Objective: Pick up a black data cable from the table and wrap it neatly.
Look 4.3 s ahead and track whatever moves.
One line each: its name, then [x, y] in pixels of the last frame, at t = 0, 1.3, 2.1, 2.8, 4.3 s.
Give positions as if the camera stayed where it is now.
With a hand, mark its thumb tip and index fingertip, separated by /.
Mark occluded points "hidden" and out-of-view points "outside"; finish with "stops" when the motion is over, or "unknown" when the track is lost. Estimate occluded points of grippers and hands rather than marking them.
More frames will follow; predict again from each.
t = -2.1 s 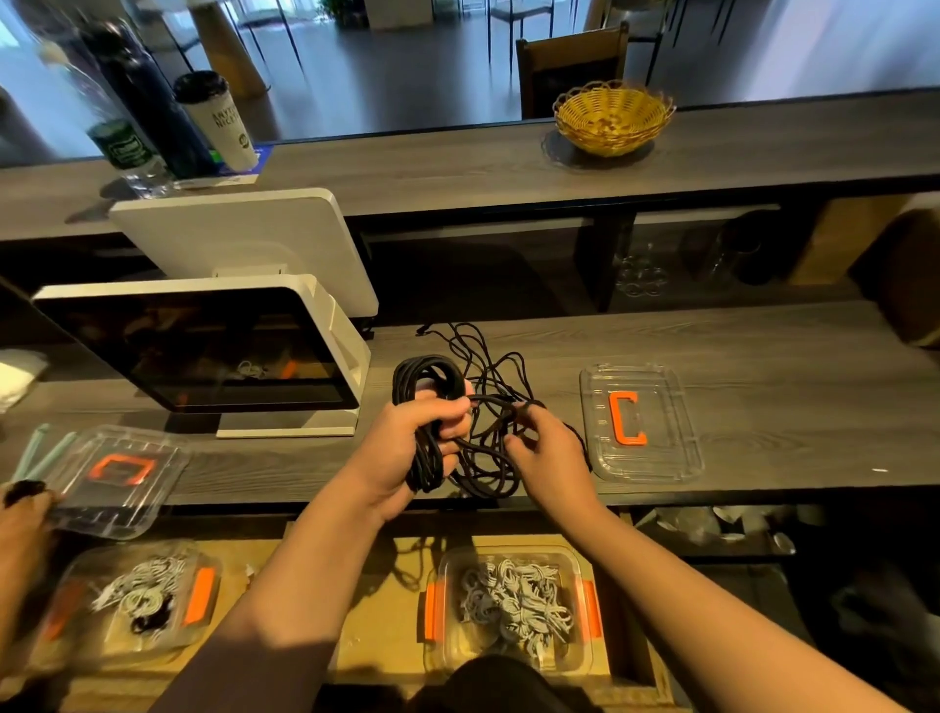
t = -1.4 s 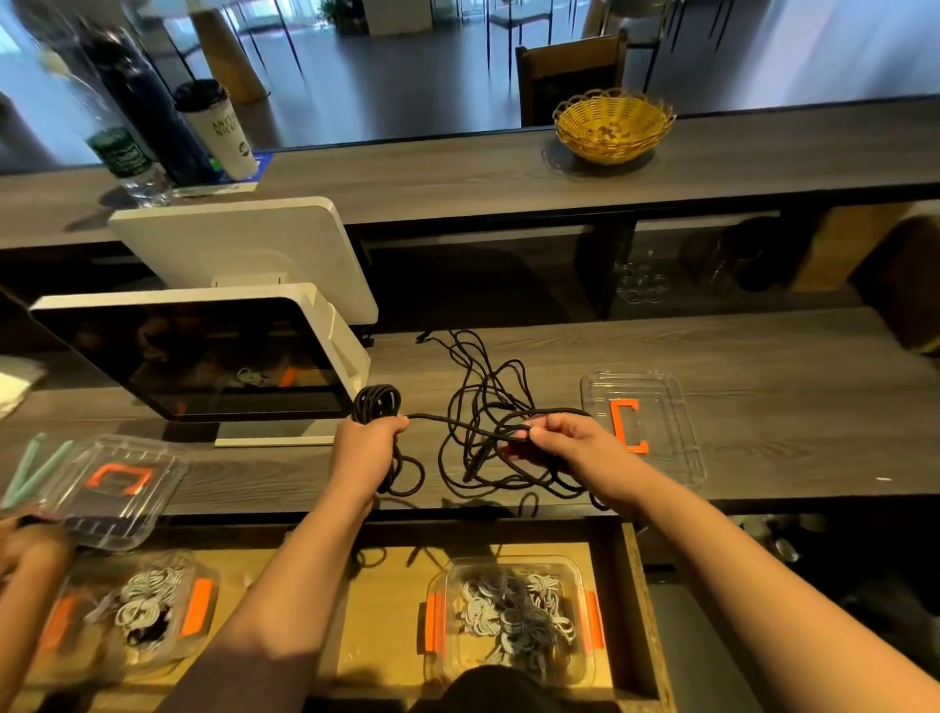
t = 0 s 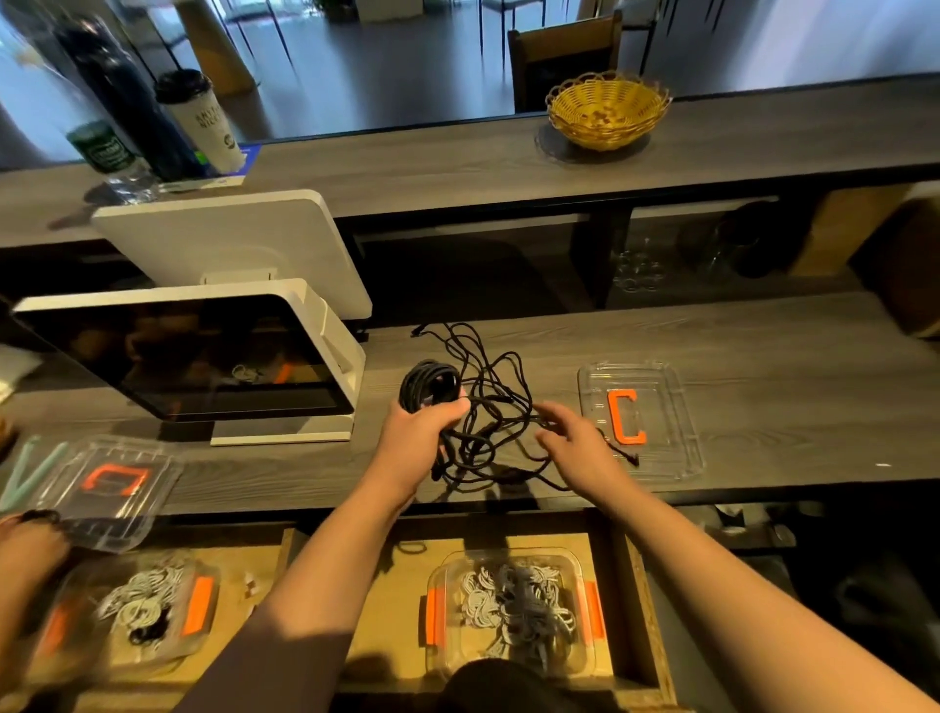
black data cable: [432, 397] [454, 408] [496, 424] [470, 429] [449, 433]
left hand: [467, 397]/[459, 386] [495, 401]/[482, 400] [528, 432]/[530, 424] [502, 422]/[510, 417] [477, 450]/[474, 437]
right hand: [536, 430]/[535, 400] [554, 365]/[546, 395] [541, 368]/[521, 404] [530, 439]/[514, 423] [565, 412]/[552, 439]

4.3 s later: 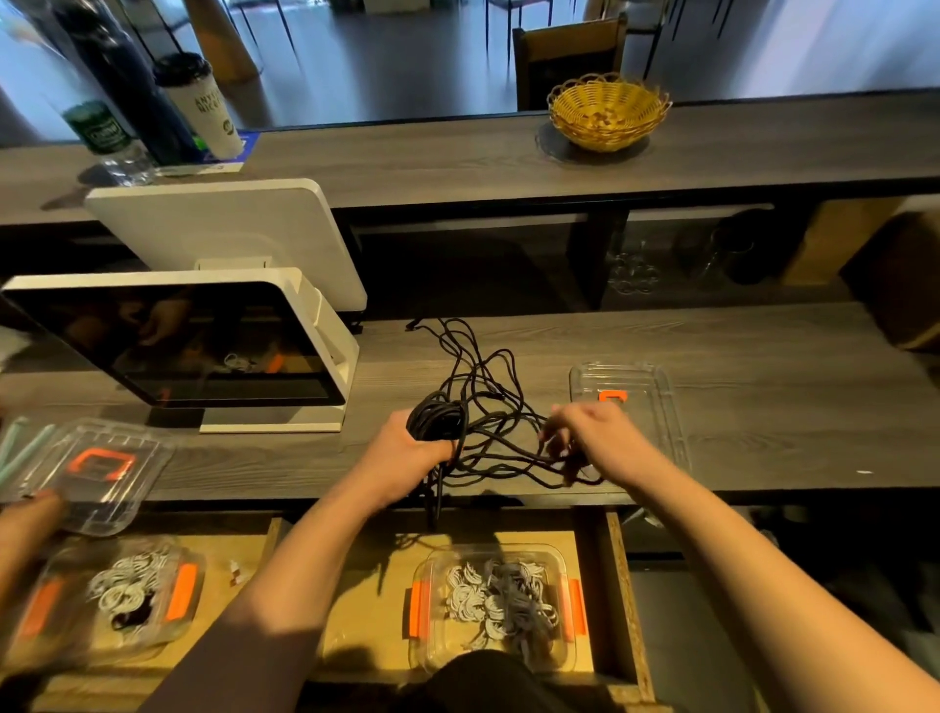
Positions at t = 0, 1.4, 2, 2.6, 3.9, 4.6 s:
black data cable: [438, 426] [401, 434] [443, 433] [400, 427] [428, 444] [415, 407]
left hand: [465, 444]/[463, 430] [424, 441]/[427, 427] [490, 420]/[504, 407] [410, 387]/[420, 374] [414, 393]/[464, 387] [382, 365]/[428, 348]
right hand: [553, 408]/[540, 435] [576, 413]/[562, 429] [511, 411]/[481, 421] [454, 485]/[444, 518] [478, 452]/[482, 473] [476, 454]/[470, 450]

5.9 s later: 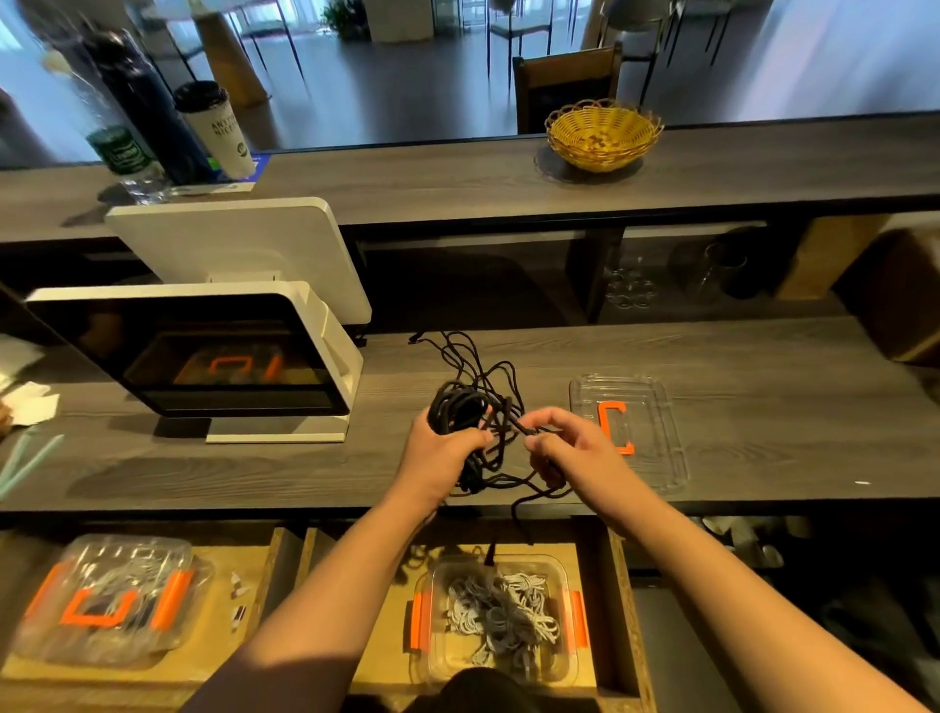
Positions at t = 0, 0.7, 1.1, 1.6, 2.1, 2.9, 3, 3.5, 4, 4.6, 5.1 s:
black data cable: [464, 426] [431, 414] [451, 418] [420, 411] [435, 430] [450, 447] [438, 447] [471, 458] [473, 449] [487, 477] [487, 499]
left hand: [493, 435]/[485, 406] [463, 394]/[459, 392] [479, 406]/[470, 405] [448, 392]/[446, 399] [470, 421]/[456, 413] [476, 432]/[476, 432] [455, 428]/[458, 429] [493, 440]/[495, 441] [495, 448]/[495, 441] [527, 485]/[526, 467] [525, 507]/[526, 495]
right hand: [528, 440]/[513, 429] [520, 450]/[518, 465] [505, 437]/[507, 461] [508, 447]/[504, 452] [497, 454]/[506, 454] [486, 451]/[478, 448] [487, 454]/[489, 464] [501, 444]/[491, 443] [510, 440]/[496, 431] [515, 437]/[502, 447] [538, 431]/[537, 441]

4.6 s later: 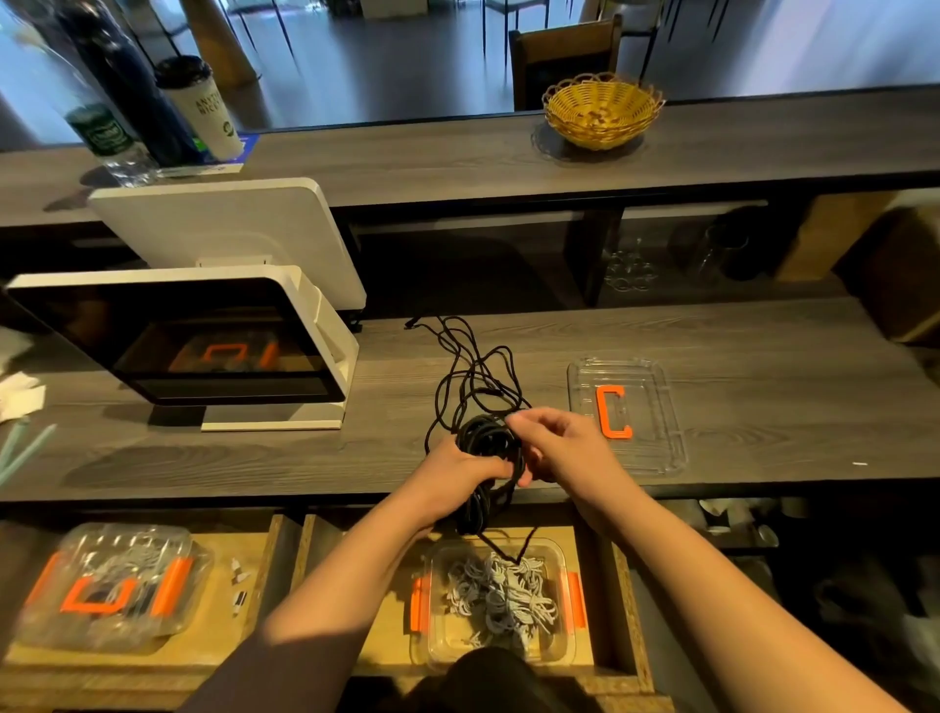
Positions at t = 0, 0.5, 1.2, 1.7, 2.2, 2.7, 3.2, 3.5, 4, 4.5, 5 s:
black data cable: [485, 463] [484, 485] [478, 535] [455, 480] [411, 418] [393, 379] [443, 411] [474, 454] [456, 490] [429, 486] [437, 490]
left hand: [525, 471]/[523, 452] [523, 493]/[524, 480] [500, 550]/[520, 534] [491, 456]/[509, 448] [409, 375]/[427, 357] [415, 360]/[408, 338] [460, 409]/[460, 374] [501, 436]/[505, 456] [490, 463]/[489, 490] [465, 459]/[463, 476] [480, 475]/[475, 485]
right hand: [513, 422]/[499, 432] [536, 416]/[535, 426] [601, 377]/[583, 388] [499, 415]/[474, 444] [474, 499]/[467, 499] [484, 457]/[469, 471] [478, 453]/[476, 458] [500, 427]/[500, 453] [487, 465]/[458, 421] [458, 495]/[470, 482] [471, 440]/[492, 455]

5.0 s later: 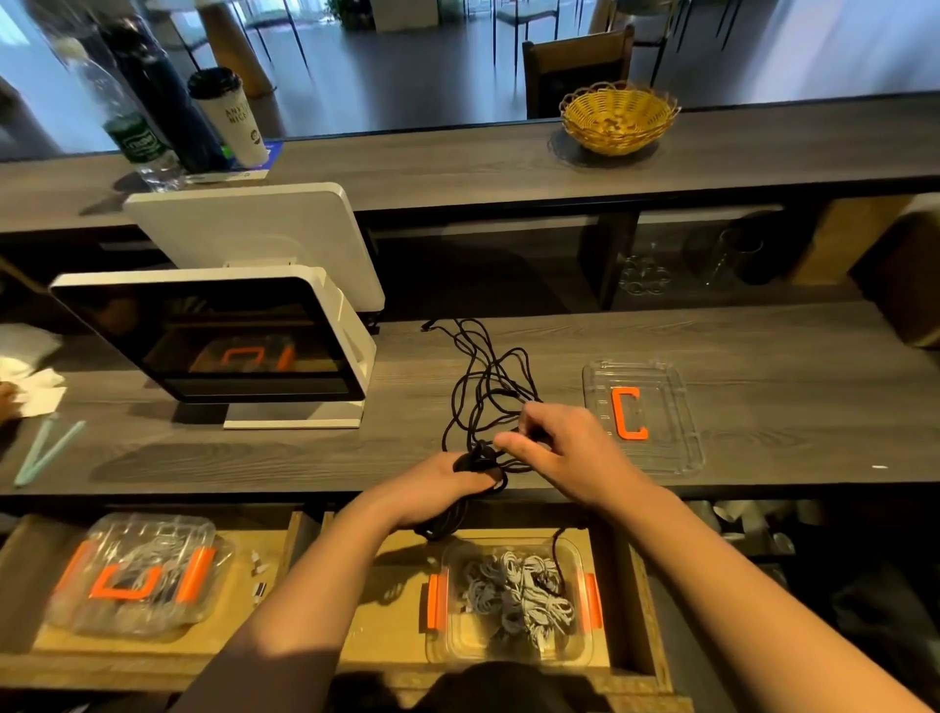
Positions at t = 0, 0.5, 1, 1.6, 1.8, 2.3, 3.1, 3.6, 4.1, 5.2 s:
black data cable: [463, 482] [481, 452] [441, 415] [498, 456] [498, 439] [525, 443] [546, 477] [557, 445] [540, 412] [511, 407]
left hand: [504, 469]/[499, 480] [480, 405]/[520, 403] [431, 372]/[444, 376] [522, 422]/[536, 428] [504, 394]/[534, 388] [526, 396]/[543, 407] [588, 443]/[546, 461] [551, 392]/[558, 423] [512, 369]/[516, 421] [478, 387]/[489, 413]
right hand: [498, 433]/[517, 449] [524, 422]/[517, 448] [476, 487]/[488, 509] [524, 408]/[534, 418] [503, 427]/[500, 422] [496, 482]/[495, 484] [537, 512]/[528, 487] [592, 418]/[587, 437] [566, 467]/[566, 491] [529, 480]/[545, 510]

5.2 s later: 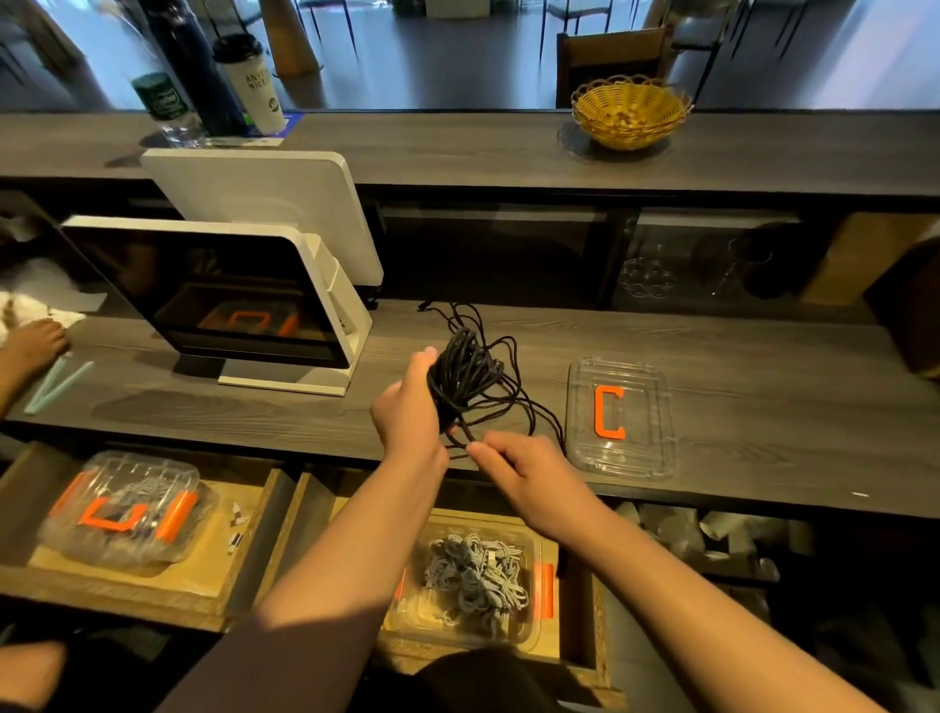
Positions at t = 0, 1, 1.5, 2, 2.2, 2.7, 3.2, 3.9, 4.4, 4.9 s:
black data cable: [461, 378] [482, 483] [444, 421] [434, 422] [424, 415] [407, 401] [427, 398] [412, 408] [400, 388] [401, 359]
left hand: [434, 356]/[441, 382] [501, 415]/[479, 469] [428, 405]/[447, 416] [406, 394]/[414, 432] [400, 385]/[408, 430] [404, 384]/[410, 418] [416, 365]/[419, 406] [398, 374]/[389, 414] [390, 355]/[376, 393] [396, 312]/[391, 359]
right hand: [467, 449]/[479, 479] [477, 425]/[488, 430] [470, 457]/[457, 446] [456, 453]/[420, 453] [426, 465]/[405, 446] [406, 402]/[415, 400] [435, 381]/[436, 397] [412, 402]/[419, 415] [401, 379]/[407, 383] [394, 362]/[410, 366]

